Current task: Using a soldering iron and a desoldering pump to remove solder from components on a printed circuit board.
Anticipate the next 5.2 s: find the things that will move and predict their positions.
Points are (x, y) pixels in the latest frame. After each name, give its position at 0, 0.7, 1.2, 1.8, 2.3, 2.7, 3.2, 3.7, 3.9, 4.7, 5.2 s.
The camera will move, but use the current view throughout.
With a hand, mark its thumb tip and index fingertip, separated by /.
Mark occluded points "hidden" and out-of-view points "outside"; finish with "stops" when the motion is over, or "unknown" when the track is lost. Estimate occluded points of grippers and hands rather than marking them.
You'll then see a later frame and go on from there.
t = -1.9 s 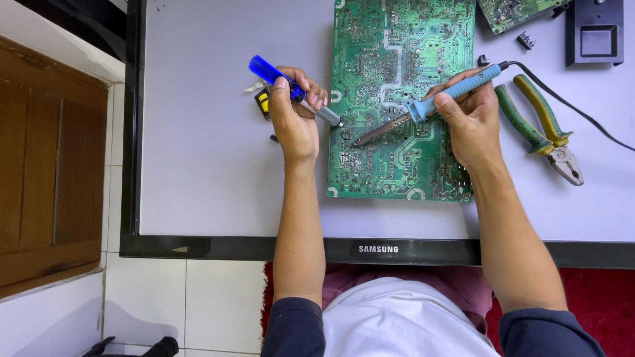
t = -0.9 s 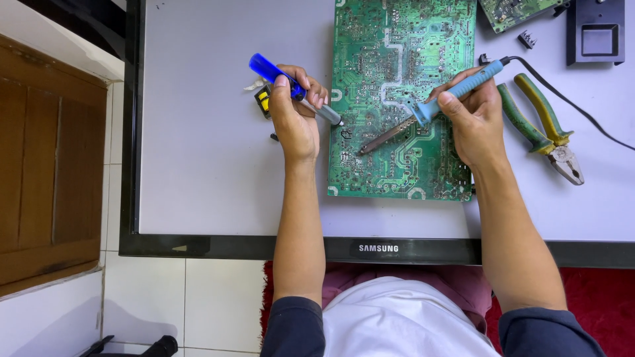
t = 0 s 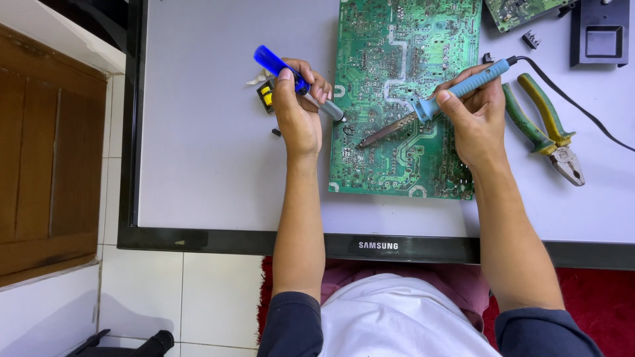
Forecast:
light blue soldering iron: (434, 105) (434, 105) (440, 106) (453, 103) (430, 108) (431, 107) (428, 105) (422, 108) stops
blue and silver desoldering pump: (303, 87) (310, 123) (320, 126) (354, 125) (285, 120) (301, 121) (304, 95) (310, 99) (308, 99) (290, 112) (277, 145)
left hand: (290, 73)/(307, 82) (298, 111)/(316, 119) (308, 112)/(326, 122) (377, 127)/(373, 127) (257, 124)/(292, 119) (285, 108)/(312, 130) (309, 94)/(321, 97) (315, 99)/(327, 107) (312, 98)/(324, 107) (284, 105)/(300, 107) (262, 140)/(282, 142)
right hand: (439, 92)/(461, 82) (441, 93)/(461, 81) (448, 91)/(466, 82) (461, 87)/(481, 76) (437, 94)/(455, 84) (438, 94)/(457, 82) (437, 92)/(454, 82) (430, 95)/(449, 84) (426, 95)/(448, 86) (426, 90)/(447, 78) (426, 89)/(445, 80)

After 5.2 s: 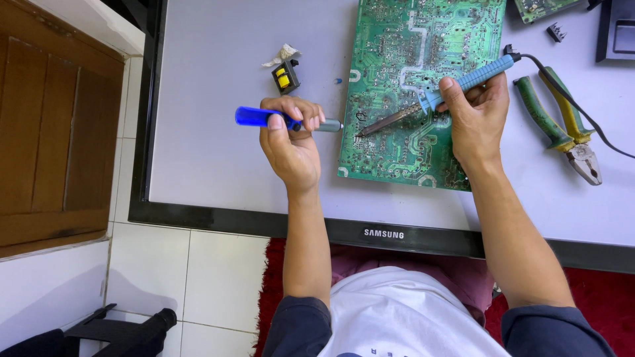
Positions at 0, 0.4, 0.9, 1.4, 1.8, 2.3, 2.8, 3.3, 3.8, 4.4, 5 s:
blue and silver desoldering pump: (292, 122) (305, 130) (314, 129) (294, 135) (315, 119) (311, 122) (311, 125) stops
left hand: (277, 116)/(297, 120) (292, 124)/(312, 129) (303, 122)/(321, 126) (270, 130)/(299, 140) (302, 105)/(326, 122) (312, 114)/(324, 115) (309, 116)/(323, 122) (313, 119)/(326, 125) (314, 123)/(327, 126) stops
right hand: (444, 77)/(464, 69) (446, 77)/(466, 73) (449, 78)/(467, 71) (462, 74)/(478, 75) (459, 76)/(473, 74) (455, 85)/(466, 77) (444, 84)/(465, 80) (446, 83)/(471, 80) (446, 91)/(471, 83) (447, 88)/(467, 80) (450, 78)/(474, 86)

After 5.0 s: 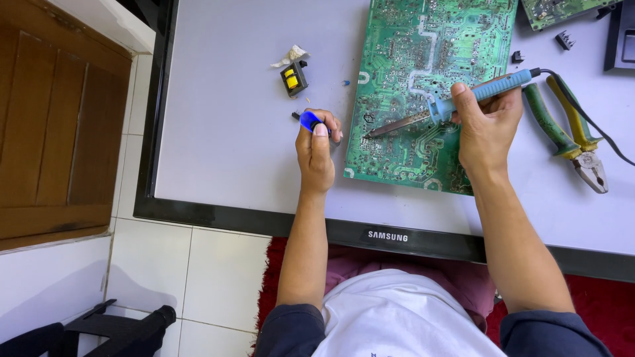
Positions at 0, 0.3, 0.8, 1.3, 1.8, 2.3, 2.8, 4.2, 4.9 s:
light blue soldering iron: (449, 106) (449, 108) (450, 109) (449, 110) (449, 110) (448, 109) (450, 110) (462, 105) (450, 108)
blue and silver desoldering pump: (319, 129) (320, 129) (308, 132) (318, 135) (315, 139) (325, 124) (314, 137) (335, 116) (309, 126)
left hand: (322, 126)/(333, 130) (321, 126)/(333, 131) (304, 126)/(316, 129) (328, 125)/(336, 136) (299, 128)/(328, 150) (332, 120)/(349, 115) (312, 131)/(331, 137) (360, 113)/(353, 111) (282, 124)/(321, 138)
right hand: (458, 83)/(482, 92) (460, 82)/(481, 83) (464, 83)/(481, 91) (464, 82)/(479, 92) (461, 82)/(479, 91) (463, 80)/(481, 89) (463, 81)/(482, 92) (479, 78)/(497, 87) (464, 83)/(479, 92)

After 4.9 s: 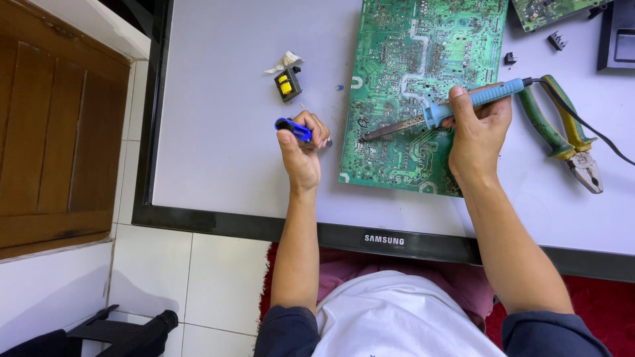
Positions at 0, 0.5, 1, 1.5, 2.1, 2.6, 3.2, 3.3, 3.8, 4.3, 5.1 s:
light blue soldering iron: (443, 111) (443, 115) (427, 125) (377, 155) (387, 146) (393, 148) (435, 141) (444, 139) (455, 135) (457, 116) (444, 112)
blue and silver desoldering pump: (303, 133) (313, 122) (308, 123) (305, 120) (293, 126) (304, 124) (322, 122) (325, 121) (344, 122) (296, 128) (311, 124)
left hand: (276, 132)/(316, 144) (315, 113)/(330, 127) (309, 115)/(322, 126) (307, 112)/(320, 114) (287, 118)/(302, 117) (296, 116)/(313, 114) (322, 115)/(334, 117) (325, 115)/(339, 117) (371, 127)/(361, 111) (306, 120)/(308, 121) (314, 120)/(329, 129)
right hand: (457, 86)/(472, 95) (451, 96)/(467, 97) (427, 112)/(445, 113) (365, 153)/(365, 150) (372, 147)/(378, 144) (377, 152)/(380, 150) (442, 150)/(451, 141) (452, 147)/(463, 135) (460, 137)/(477, 124) (471, 97)/(482, 104) (453, 95)/(471, 94)

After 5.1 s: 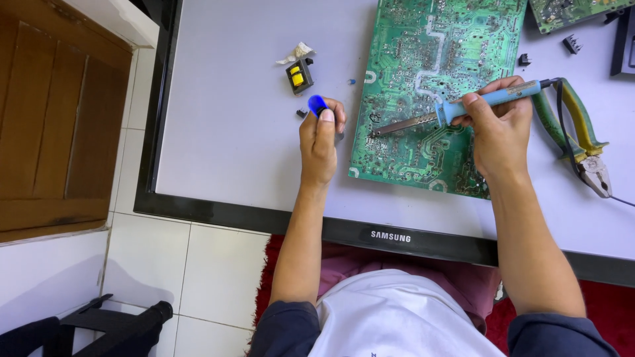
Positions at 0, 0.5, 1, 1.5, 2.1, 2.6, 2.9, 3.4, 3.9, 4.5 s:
light blue soldering iron: (457, 110) (458, 111) (458, 114) (458, 113) (466, 109) (463, 111) (463, 112) (461, 108) (458, 110) (441, 118)
blue and silver desoldering pump: (325, 116) (325, 115) (316, 119) (337, 117) (346, 117) (351, 113) (357, 113) (318, 116) (323, 120) (322, 109)
left hand: (329, 112)/(343, 122) (329, 110)/(342, 118) (317, 111)/(330, 117) (337, 113)/(354, 118) (346, 111)/(361, 117) (357, 110)/(370, 114) (382, 114)/(380, 114) (311, 118)/(333, 120) (316, 110)/(337, 131) (325, 103)/(340, 104)
right hand: (468, 93)/(486, 92) (469, 99)/(492, 91) (470, 107)/(487, 96) (469, 106)/(488, 95) (480, 100)/(493, 93) (477, 100)/(492, 93) (477, 100)/(492, 94) (479, 97)/(492, 93) (473, 101)/(487, 94) (436, 120)/(460, 101)

